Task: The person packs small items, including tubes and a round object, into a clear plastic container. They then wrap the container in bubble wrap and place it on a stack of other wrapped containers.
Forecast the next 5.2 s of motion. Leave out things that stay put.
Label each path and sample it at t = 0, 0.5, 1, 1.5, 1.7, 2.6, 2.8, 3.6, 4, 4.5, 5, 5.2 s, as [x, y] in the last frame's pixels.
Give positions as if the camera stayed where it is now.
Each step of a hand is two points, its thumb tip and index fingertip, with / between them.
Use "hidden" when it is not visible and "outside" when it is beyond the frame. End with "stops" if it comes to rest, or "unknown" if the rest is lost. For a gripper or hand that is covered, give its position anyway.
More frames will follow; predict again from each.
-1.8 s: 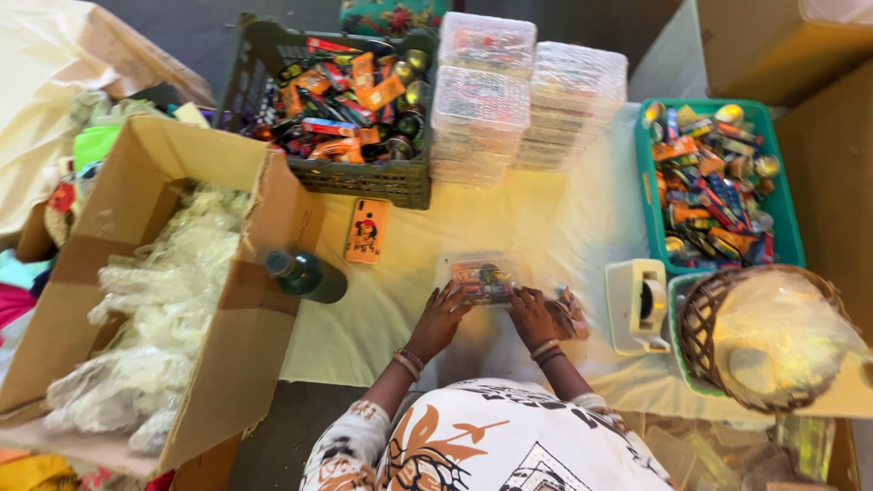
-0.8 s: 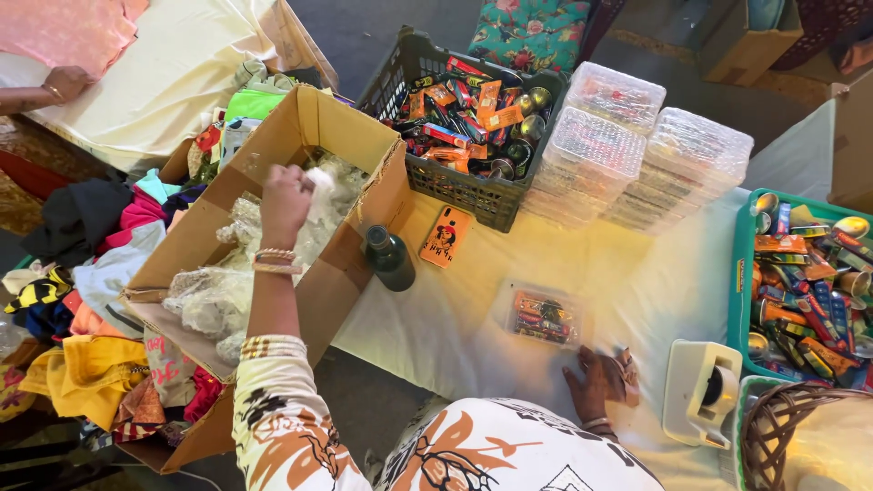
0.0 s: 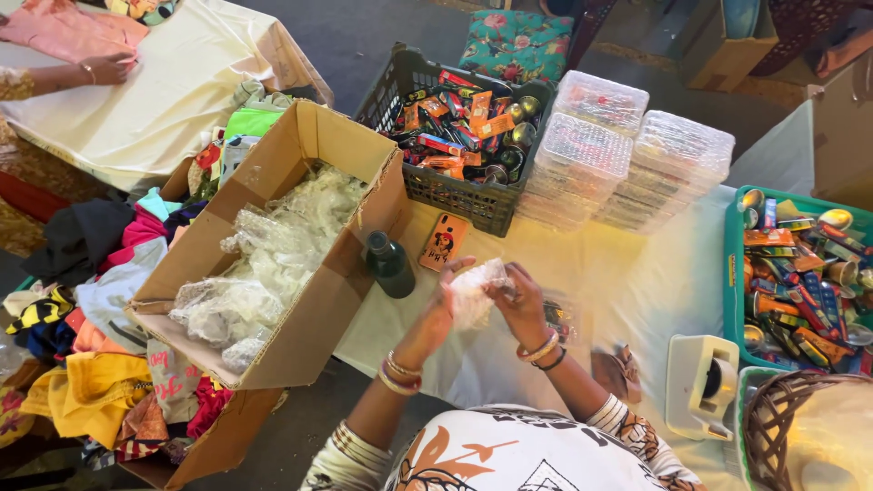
crumpled bubble wrap piece: [473, 291] [494, 292] [326, 159] hidden hidden hidden hidden hidden hidden hidden hidden hidden
clear bubble wrap sheet: hidden hidden hidden hidden hidden [248, 208] [258, 217] [341, 227] [483, 200] [551, 283] [590, 314] [595, 308]
left hand: [448, 276]/[476, 267] [470, 304]/[470, 265] [319, 175]/[323, 151] [359, 208]/[368, 199] [346, 210]/[354, 198] [286, 226]/[281, 223] [313, 233]/[307, 229] [310, 236]/[315, 242] [312, 250]/[307, 233] [523, 308]/[522, 288] [563, 330]/[588, 307] [554, 319]/[574, 287]
right hand: [481, 291]/[493, 272] [528, 289]/[528, 279] [561, 331]/[558, 324] [568, 360]/[565, 357] [567, 359]/[563, 355] [467, 262]/[465, 257] [353, 258]/[343, 225] [381, 225]/[390, 226] [530, 188]/[530, 180] [584, 293]/[589, 283] [614, 323]/[640, 308] [648, 330]/[650, 322]

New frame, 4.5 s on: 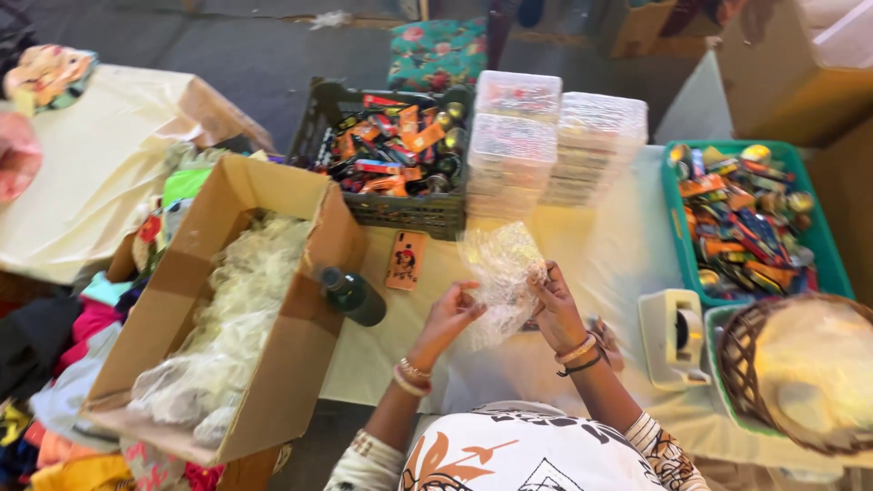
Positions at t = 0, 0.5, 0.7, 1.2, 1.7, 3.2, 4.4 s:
clear bubble wrap sheet: [502, 277] [546, 299] [552, 292] [515, 296] [519, 312] [520, 317] [536, 342]
left hand: [483, 307]/[478, 288] [524, 319]/[542, 292] [514, 311]/[525, 276] [513, 314]/[499, 267] [490, 336]/[478, 294] [473, 299]/[466, 297] [528, 297]/[528, 301]
right hand: [533, 280]/[537, 269] [572, 301]/[592, 282] [605, 300]/[606, 292] [552, 318]/[562, 295] [563, 308]/[562, 305] [572, 329]/[574, 318] [563, 336]/[563, 340]

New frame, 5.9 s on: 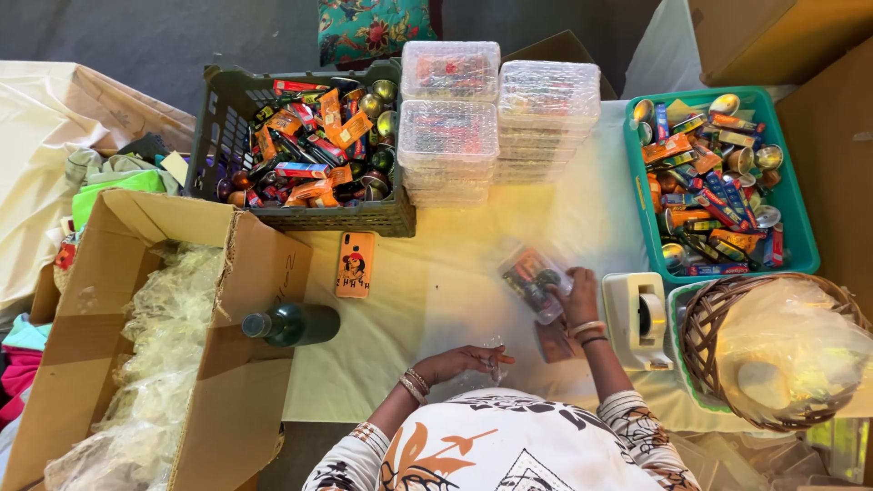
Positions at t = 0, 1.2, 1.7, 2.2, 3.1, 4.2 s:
clear plastic container of small items: [536, 282] [544, 272] [544, 272] [544, 272] [545, 273] [495, 280]
clear bubble wrap sheet: [488, 360] [490, 333] [483, 344] [468, 283] [452, 271] [449, 279]
left hand: [492, 369]/[504, 370] [461, 345]/[489, 321] [444, 334]/[447, 327] [418, 270]/[410, 256] [466, 313]/[485, 288] [506, 311]/[499, 262]
right hand: [548, 286]/[568, 272] [498, 349]/[489, 323] [539, 358]/[538, 317] [524, 274]/[518, 260] [547, 291]/[576, 271] [531, 284]/[536, 271]

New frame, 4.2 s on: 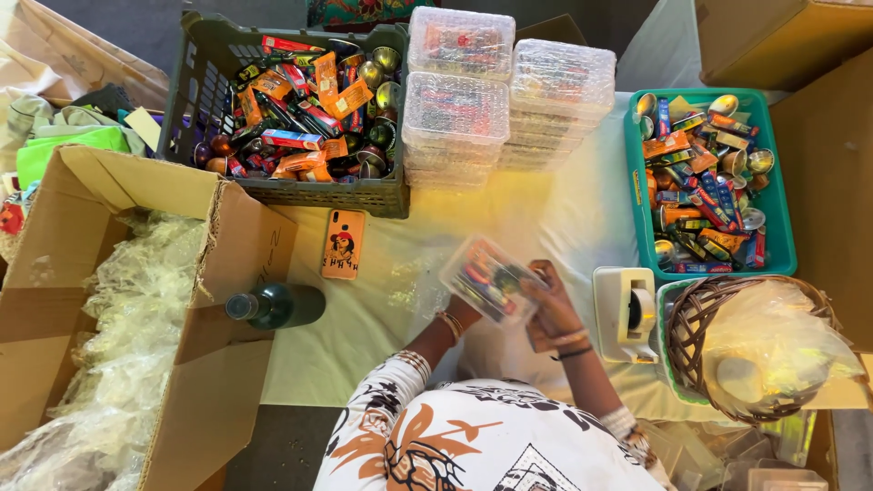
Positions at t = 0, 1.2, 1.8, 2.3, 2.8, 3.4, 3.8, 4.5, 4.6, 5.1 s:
clear plastic container of small items: [491, 281] [501, 250] [464, 274] [464, 277] [460, 266] [463, 263] [457, 267] stops
clear bubble wrap sheet: [436, 273] [460, 270] stops
left hand: [490, 307]/[486, 257] [443, 276]/[450, 263] [420, 269]/[426, 243] [427, 284]/[424, 268] [434, 312]/[429, 293] [432, 311]/[427, 286] [441, 306]/[422, 277] [443, 311]/[419, 263] [445, 311]/[420, 265] [444, 308]/[419, 272]
right hand: [522, 285]/[527, 271] [516, 273]/[530, 261] [486, 307]/[481, 281] [484, 305]/[501, 260] [476, 294]/[496, 248] [483, 287]/[505, 253] [487, 272]/[500, 257] [473, 275]/[490, 233] [478, 280]/[497, 236] [477, 295]/[490, 241]

